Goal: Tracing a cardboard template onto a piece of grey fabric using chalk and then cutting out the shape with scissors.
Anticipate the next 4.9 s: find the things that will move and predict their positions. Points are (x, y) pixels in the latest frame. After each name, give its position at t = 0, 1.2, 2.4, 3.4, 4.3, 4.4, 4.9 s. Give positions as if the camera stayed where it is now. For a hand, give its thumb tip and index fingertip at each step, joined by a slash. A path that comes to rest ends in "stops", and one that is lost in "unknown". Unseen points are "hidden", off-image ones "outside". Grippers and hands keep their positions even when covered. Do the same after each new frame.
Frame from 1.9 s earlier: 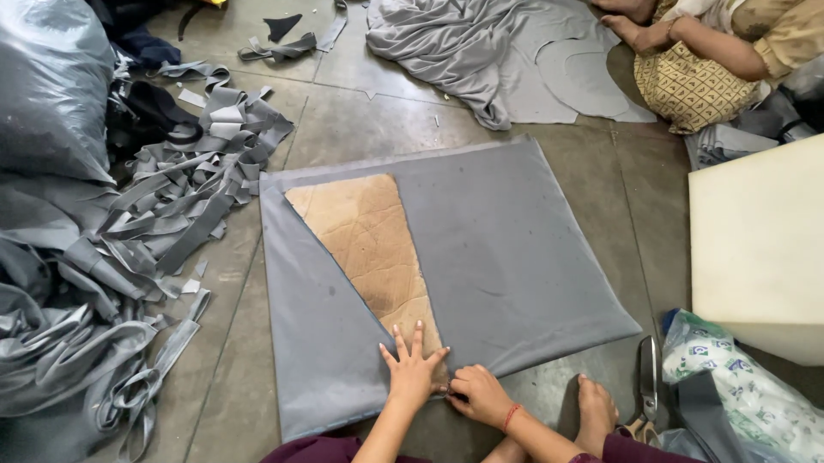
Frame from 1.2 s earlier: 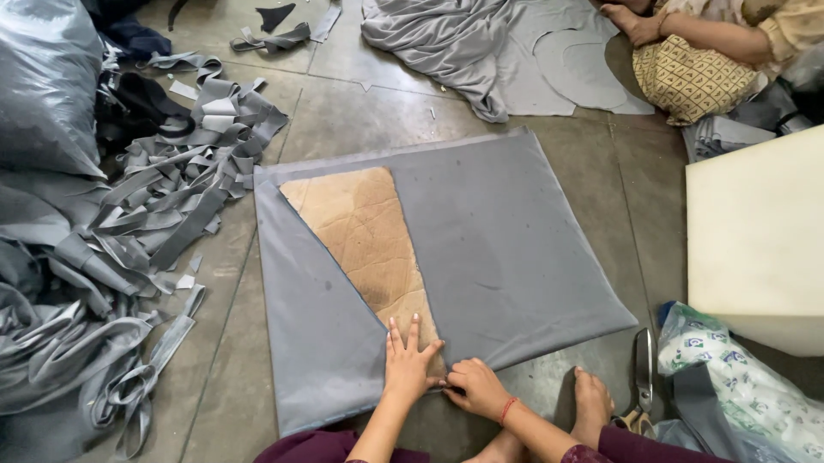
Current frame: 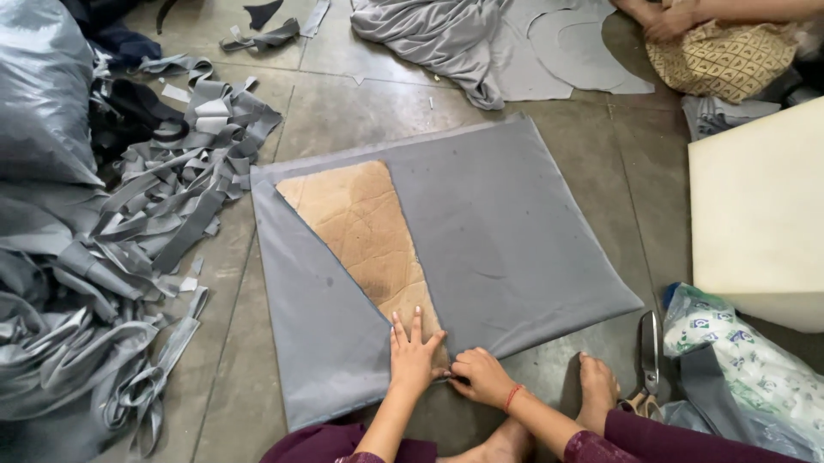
small tailor's chalk: (449, 376) (448, 372) (557, 318) (469, 370) (450, 400) (454, 399) (443, 377)
right hand: (452, 382)/(459, 376) (452, 380)/(458, 372) (540, 318)/(556, 321) (468, 370)/(467, 363) (450, 398)/(452, 399) (452, 401)/(453, 401) (450, 384)/(446, 380)

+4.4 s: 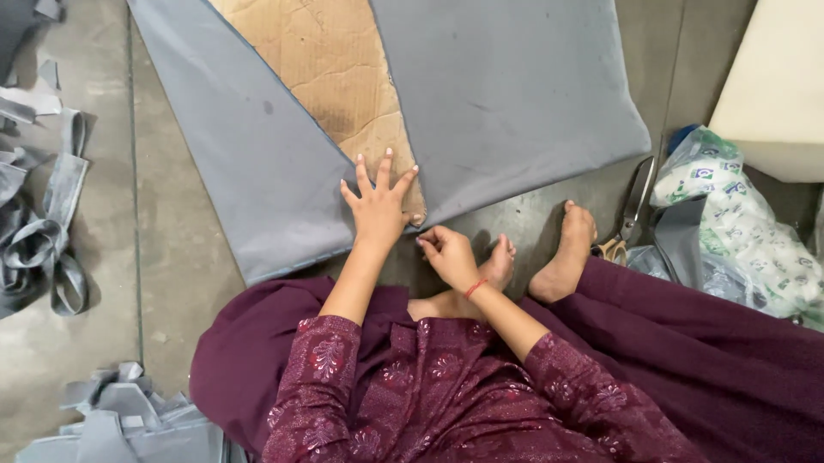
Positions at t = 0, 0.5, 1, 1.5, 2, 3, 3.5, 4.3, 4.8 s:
small tailor's chalk: (421, 240) (412, 221) (412, 225) (434, 209) (417, 169) (404, 88) outside (388, 7) (381, 46)
left hand: (413, 219)/(413, 170) (409, 215)/(416, 171) (406, 216)/(416, 179) (417, 231)/(415, 183) (416, 225)/(410, 170) (379, 122)/(364, 56) outside outside (399, 143)/(378, 77)
right hand: (419, 243)/(420, 242) (420, 229)/(415, 224) (420, 241)/(418, 237) (434, 212)/(434, 207) (419, 166)/(424, 165) (403, 87)/(405, 89) outside (389, 12)/(393, 12) (384, 49)/(386, 50)

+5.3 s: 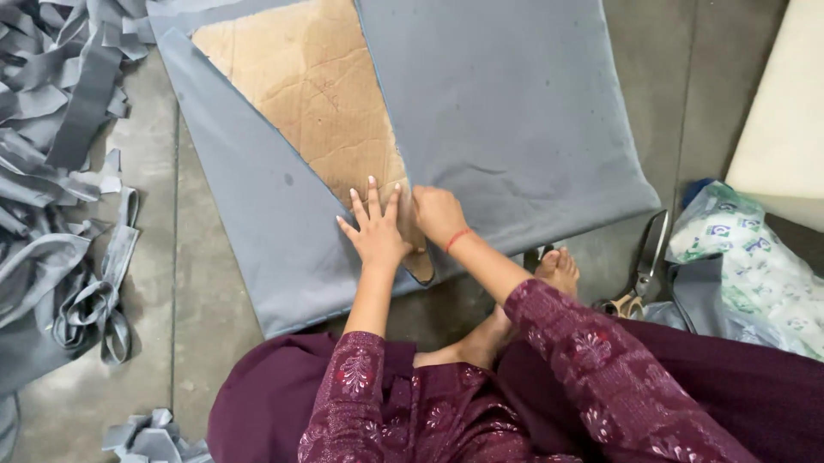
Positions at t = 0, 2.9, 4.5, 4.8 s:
tapered brown cardboard template: (328, 98) (328, 98) (336, 160) (351, 154)
left hand: (417, 250)/(396, 185) (303, 88)/outside (393, 253)/(351, 255) (411, 242)/(369, 224)

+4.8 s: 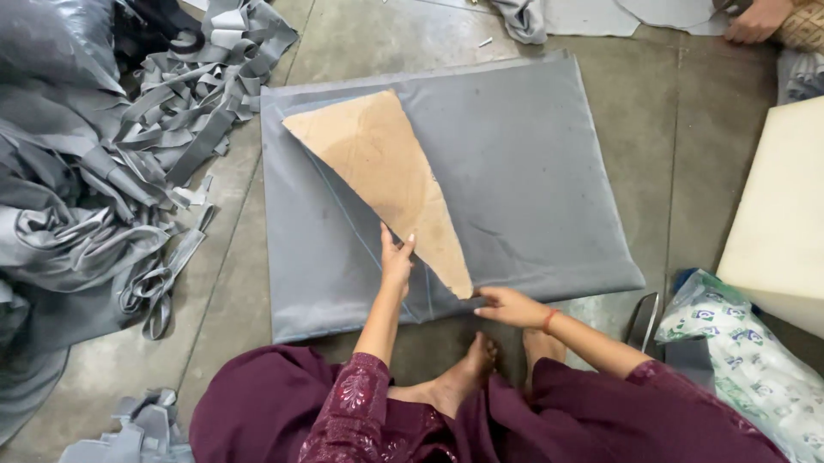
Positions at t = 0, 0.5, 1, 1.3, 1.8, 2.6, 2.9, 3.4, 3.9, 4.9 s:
tapered brown cardboard template: (384, 170) (618, 204) (606, 199) (534, 293) (619, 192) (449, 170) (459, 174) stops
folded grey fabric sheet: (457, 186) (457, 186) (457, 186) (457, 186) (457, 186) (457, 186) (457, 186) (457, 186) (457, 186) (415, 162)
left hand: (414, 238)/(384, 221) (480, 248)/(488, 220) (470, 237)/(489, 211) (473, 266)/(514, 254) (346, 246)/(337, 224) (410, 234)/(408, 215) (417, 242)/(425, 220) (408, 248)/(425, 225) (412, 239)/(420, 227) (409, 253)/(419, 235)
right hand: (478, 313)/(467, 296) (703, 232)/(702, 230) (677, 211)/(680, 173) (567, 278)/(572, 251) (647, 140)/(673, 160) (485, 176)/(508, 169) (499, 174)/(520, 166) (496, 183)/(521, 171) (500, 178)/(524, 171) (421, 258)/(418, 255)

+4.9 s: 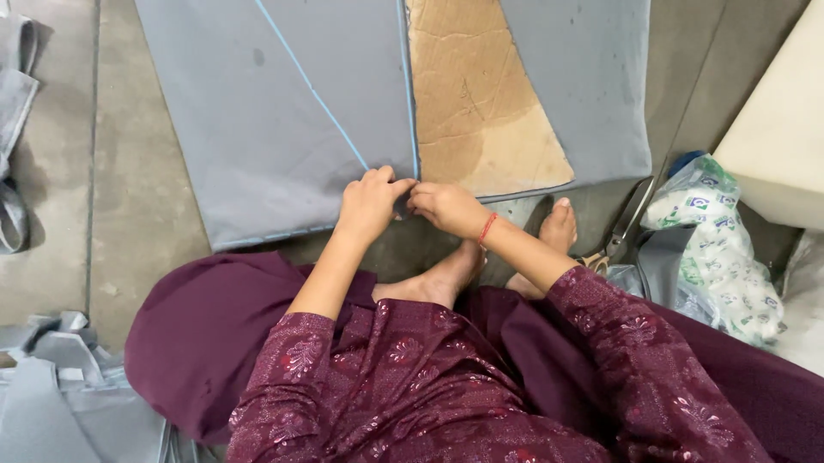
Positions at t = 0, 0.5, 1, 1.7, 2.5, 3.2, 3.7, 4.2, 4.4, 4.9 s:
tapered brown cardboard template: (471, 93) (471, 93) (471, 93) (471, 93) (456, 99) (456, 102) (459, 106) (459, 102) stops
right hand: (415, 213)/(412, 208) (420, 220)/(419, 215) (421, 226)/(420, 221) (568, 114)/(565, 108) (524, 147)/(547, 143) (521, 145)/(547, 141) (521, 148)/(547, 141) stops

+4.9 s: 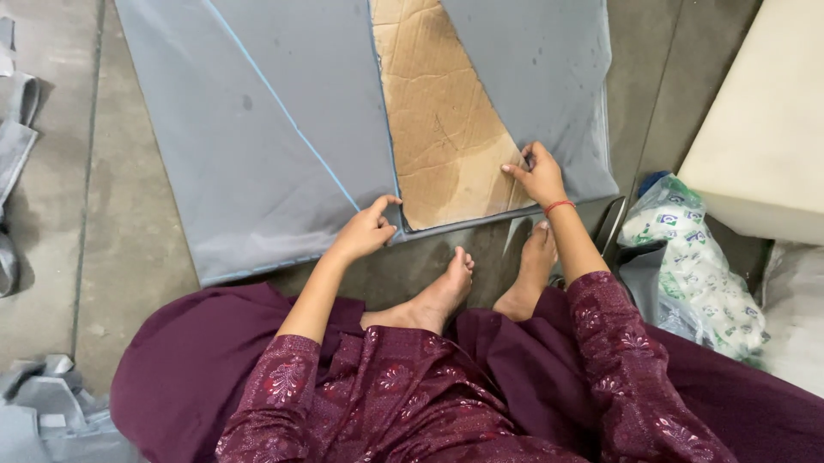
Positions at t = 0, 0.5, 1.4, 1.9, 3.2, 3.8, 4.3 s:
tapered brown cardboard template: (440, 121) (440, 117) (442, 85) stops
small tailor's chalk: hidden (529, 159) (410, 222) (496, 206) (602, 136) hidden hidden
folded grey fabric sheet: (367, 95) (367, 95) (367, 95) (367, 95) (367, 95) (341, 80) (334, 77)
left hand: (392, 230)/(397, 203) (407, 207)/(399, 183) (405, 196)/(435, 165) (432, 192)/(466, 183) (455, 199)/(457, 192) (461, 200)/(493, 179) (461, 201)/(492, 181)
right hand: (502, 169)/(525, 159) (511, 160)/(518, 151) (418, 235)/(419, 230) (508, 219)/(506, 212) (602, 139)/(599, 135) (575, 172)/(591, 178) (547, 137)/(541, 116)

